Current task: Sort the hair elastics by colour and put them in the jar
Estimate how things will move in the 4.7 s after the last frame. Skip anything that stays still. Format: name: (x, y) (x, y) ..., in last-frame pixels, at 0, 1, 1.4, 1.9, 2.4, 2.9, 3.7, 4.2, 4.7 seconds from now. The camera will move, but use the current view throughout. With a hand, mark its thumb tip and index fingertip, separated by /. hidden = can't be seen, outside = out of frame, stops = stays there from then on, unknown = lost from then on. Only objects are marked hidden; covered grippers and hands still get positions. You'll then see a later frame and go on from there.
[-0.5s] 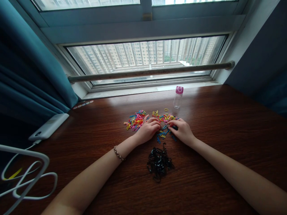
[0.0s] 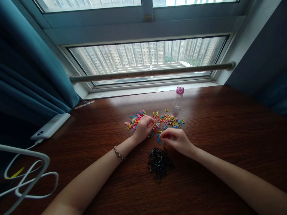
black hair elastic: hidden hidden hidden hidden hidden hidden hidden (163, 138) (165, 155)
left hand: (156, 124)/(155, 124) (170, 157)/(162, 158) (168, 151)/(166, 150) (164, 136)/(167, 123) (163, 133)/(166, 122) (160, 129)/(164, 126) (160, 130)/(162, 132) (163, 140)/(163, 139) (162, 157)/(167, 159)
right hand: (163, 140)/(161, 139) (174, 121)/(171, 120) (179, 118)/(174, 117) (175, 125)/(171, 124) (172, 130)/(164, 128) (174, 128)/(165, 124) (181, 122)/(175, 122) (179, 122)/(176, 122) (176, 121)/(175, 117)

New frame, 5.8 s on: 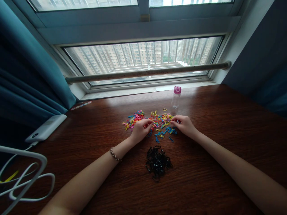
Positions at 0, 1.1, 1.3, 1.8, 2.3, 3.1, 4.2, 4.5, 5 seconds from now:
left hand: (153, 124)/(154, 124) (159, 130)/(161, 125) (156, 126)/(158, 123) (168, 127)/(172, 122) (159, 116)/(162, 119) (159, 117)/(161, 117) (156, 113)/(158, 113) (156, 114)/(158, 113) (158, 115)/(159, 114)
right hand: (171, 122)/(171, 124) (168, 128)/(162, 127) (173, 120)/(168, 119) (176, 118)/(172, 118) (175, 119)/(170, 116) (181, 118)/(176, 116) (185, 115)/(183, 112) (182, 115)/(182, 112) (175, 115)/(174, 113)

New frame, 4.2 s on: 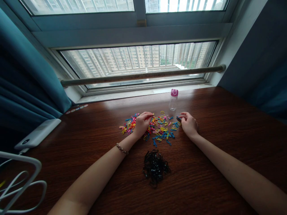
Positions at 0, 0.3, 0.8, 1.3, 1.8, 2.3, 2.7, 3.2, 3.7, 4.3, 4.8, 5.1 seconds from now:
black hair elastic: (153, 115) (154, 115) (154, 116) (160, 121) (156, 150) hidden hidden hidden hidden hidden hidden hidden
left hand: (153, 117)/(155, 116) (153, 117)/(155, 116) (155, 118)/(156, 117) (160, 122)/(161, 121) (155, 150)/(157, 150) (154, 160)/(159, 162) (165, 136)/(171, 136) (161, 133)/(164, 135) (153, 120)/(155, 120) (160, 130)/(162, 121) (150, 119)/(153, 114) (152, 128)/(158, 123)
right hand: (183, 118)/(180, 114) (179, 118)/(180, 115) (173, 118)/(171, 116) (171, 121)/(171, 118) (171, 122)/(171, 121) (167, 159)/(163, 155) (173, 135)/(172, 134) (176, 130)/(176, 128) (172, 131)/(173, 132) (152, 167)/(150, 166) (167, 130)/(162, 129) (170, 124)/(166, 122)

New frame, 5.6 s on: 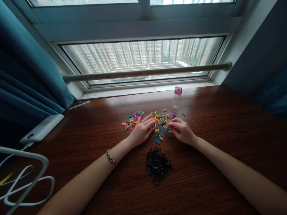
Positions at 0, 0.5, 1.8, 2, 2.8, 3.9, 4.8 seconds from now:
left hand: (153, 128)/(158, 122) (147, 124)/(151, 121) (156, 134)/(163, 131) (156, 135)/(162, 132) (152, 127)/(153, 124) (163, 157)/(163, 160) (155, 132)/(158, 125)
right hand: (171, 128)/(166, 127) (174, 123)/(170, 121) (185, 111)/(179, 117) (188, 110)/(181, 115) (188, 110)/(182, 116) (163, 143)/(158, 133) (174, 126)/(168, 119)

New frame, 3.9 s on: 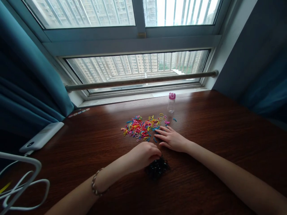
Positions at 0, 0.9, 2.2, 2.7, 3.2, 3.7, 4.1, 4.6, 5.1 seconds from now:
pile of colourful hair elastics: (148, 128) (151, 126) (152, 127) stops
left hand: (159, 155)/(160, 158) (152, 134)/(155, 128) (153, 137)/(156, 128) (153, 135)/(155, 127) stops
right hand: (160, 144)/(155, 136) (170, 128)/(164, 122) (172, 118)/(166, 120) (169, 129)/(161, 124) (179, 128)/(176, 115) (178, 120)/(177, 112) (183, 116)/(179, 112) (184, 117)/(178, 113) (180, 122)/(174, 117)

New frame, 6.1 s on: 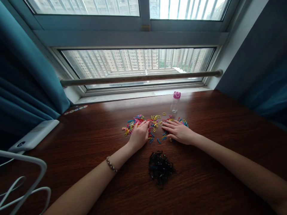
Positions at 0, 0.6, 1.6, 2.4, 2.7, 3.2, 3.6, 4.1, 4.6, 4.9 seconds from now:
left hand: (148, 129)/(151, 122) (151, 132)/(155, 128) (146, 126)/(147, 126) (140, 120)/(143, 118) (140, 121)/(145, 120) (140, 122)/(145, 120) (141, 122)/(145, 120) (140, 121)/(143, 119) (159, 141)/(163, 132) (145, 127)/(150, 127)
right hand: (168, 137)/(161, 128) (161, 129)/(154, 125) (175, 136)/(171, 139) (157, 140)/(151, 133) (159, 132)/(155, 125) (147, 145)/(142, 139) (169, 137)/(163, 128) (153, 130)/(149, 121) (182, 135)/(177, 125) (169, 139)/(163, 130)

